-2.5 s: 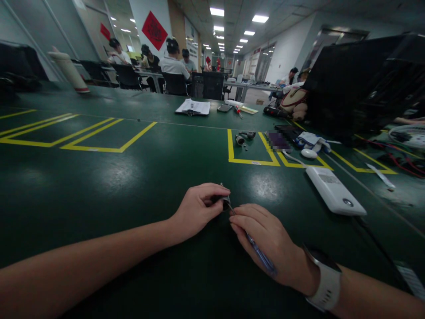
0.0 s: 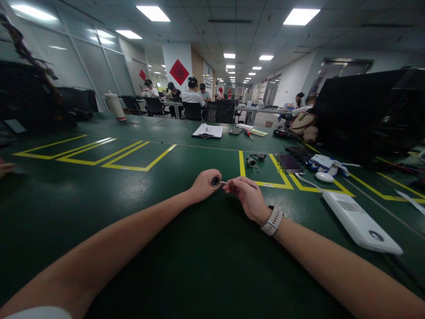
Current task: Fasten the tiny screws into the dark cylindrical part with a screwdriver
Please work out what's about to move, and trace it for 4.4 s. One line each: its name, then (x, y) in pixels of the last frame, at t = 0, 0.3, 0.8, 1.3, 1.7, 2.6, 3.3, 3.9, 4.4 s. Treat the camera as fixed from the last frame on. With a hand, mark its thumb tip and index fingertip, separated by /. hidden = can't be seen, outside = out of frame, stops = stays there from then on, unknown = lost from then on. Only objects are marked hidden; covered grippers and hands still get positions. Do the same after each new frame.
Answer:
left hand: (222, 182)/(219, 184) (223, 183)/(218, 185) (223, 185)/(219, 187) (224, 189)/(221, 190) (226, 191)/(221, 192) (225, 190)/(222, 191) stops

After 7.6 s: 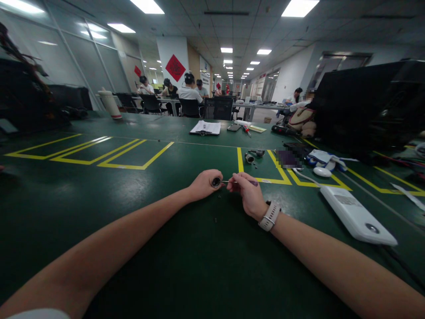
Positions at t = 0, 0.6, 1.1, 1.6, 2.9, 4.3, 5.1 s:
dark cylindrical part with silver rim: (216, 182) (216, 182) (217, 183) (217, 183) (216, 182) (214, 198) (224, 226)
purple-handled screwdriver: (240, 182) (239, 181) (240, 182) (242, 184) (242, 180) (281, 251) (283, 266)
left hand: (222, 184)/(219, 185) (223, 185)/(219, 186) (224, 185)/(220, 187) (225, 186)/(220, 186) (223, 185)/(219, 185) (227, 208)/(226, 195) (230, 234)/(232, 217)
right hand: (232, 174)/(231, 183) (232, 174)/(231, 182) (233, 172)/(231, 181) (235, 172)/(232, 170) (226, 179)/(228, 185) (251, 247)/(235, 252) (256, 261)/(251, 272)

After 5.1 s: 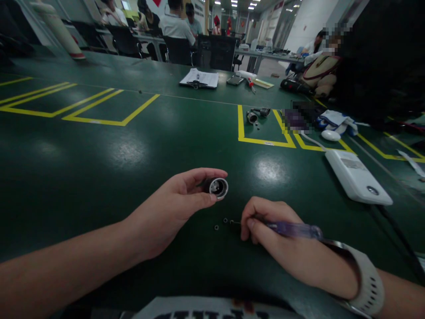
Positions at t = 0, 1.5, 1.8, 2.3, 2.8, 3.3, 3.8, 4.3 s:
dark cylindrical part with silver rim: (217, 188) (222, 199) (222, 200) (218, 184) (217, 175) (222, 186) (227, 198) (224, 202)
purple-handled screwdriver: (282, 228) (265, 263) (263, 266) (285, 223) (284, 251) (273, 264) (271, 264) (268, 271)
tiny ring-shaped screw: (225, 221) (225, 221) (225, 221) (225, 221) (229, 223) (231, 199) hidden hidden
left hand: (225, 196)/(227, 178) (227, 202)/(236, 194) (227, 201)/(236, 194) (229, 195)/(223, 172) (224, 179)/(222, 163) (229, 195)/(227, 176) (232, 207)/(239, 190) (229, 203)/(238, 192)
right hand: (252, 222)/(245, 233) (243, 238)/(228, 237) (241, 235)/(226, 236) (250, 217)/(244, 230) (248, 236)/(241, 245) (251, 236)/(235, 236) (248, 231)/(234, 231) (244, 234)/(235, 241)

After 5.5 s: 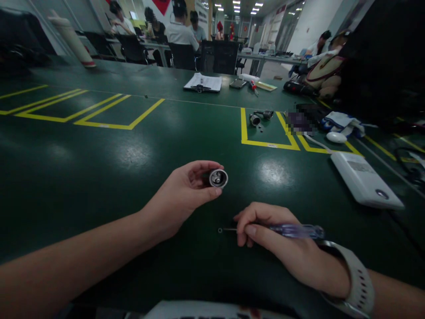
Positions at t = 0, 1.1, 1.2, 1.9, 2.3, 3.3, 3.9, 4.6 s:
dark cylindrical part with silver rim: (217, 179) (224, 184) (228, 190) (232, 205) (230, 204) (204, 149) (206, 158) (203, 156)
purple-handled screwdriver: (282, 230) (288, 266) (290, 267) (283, 262) (281, 266) (239, 155) (233, 166) (234, 164)
tiny ring-shaped screw: (220, 230) (235, 200) (235, 198) hidden hidden hidden hidden hidden
left hand: (227, 190)/(224, 168) (230, 190)/(227, 171) (233, 197)/(230, 177) (236, 207)/(243, 197) (232, 206)/(242, 196) (215, 153)/(207, 147) (210, 157)/(208, 160) (206, 157)/(207, 158)
right hand: (249, 224)/(242, 239) (260, 234)/(241, 233) (261, 232)/(242, 230) (252, 229)/(237, 227) (250, 232)/(237, 235) (222, 154)/(221, 152) (218, 164)/(208, 164) (222, 161)/(212, 159)

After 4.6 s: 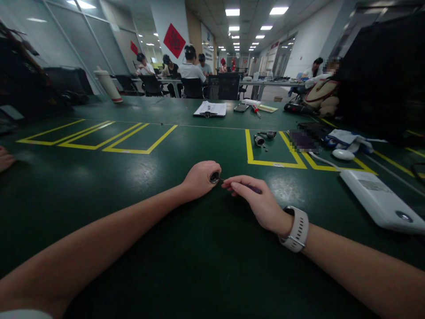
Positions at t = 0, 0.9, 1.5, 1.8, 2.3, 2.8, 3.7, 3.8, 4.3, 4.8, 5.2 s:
purple-handled screwdriver: (244, 186) (244, 183) (248, 182) (251, 184) (248, 183) (250, 186) (247, 183) (246, 182) (249, 182) (253, 183) (250, 187)
right hand: (232, 183)/(223, 182) (239, 177)/(232, 182) (245, 178)/(239, 185) (245, 180)/(240, 187) (241, 180)/(234, 186) (237, 183)/(230, 189) (240, 179)/(233, 187) (242, 177)/(233, 184) (244, 178)/(238, 186) (248, 177)/(245, 188) (236, 183)/(230, 190)

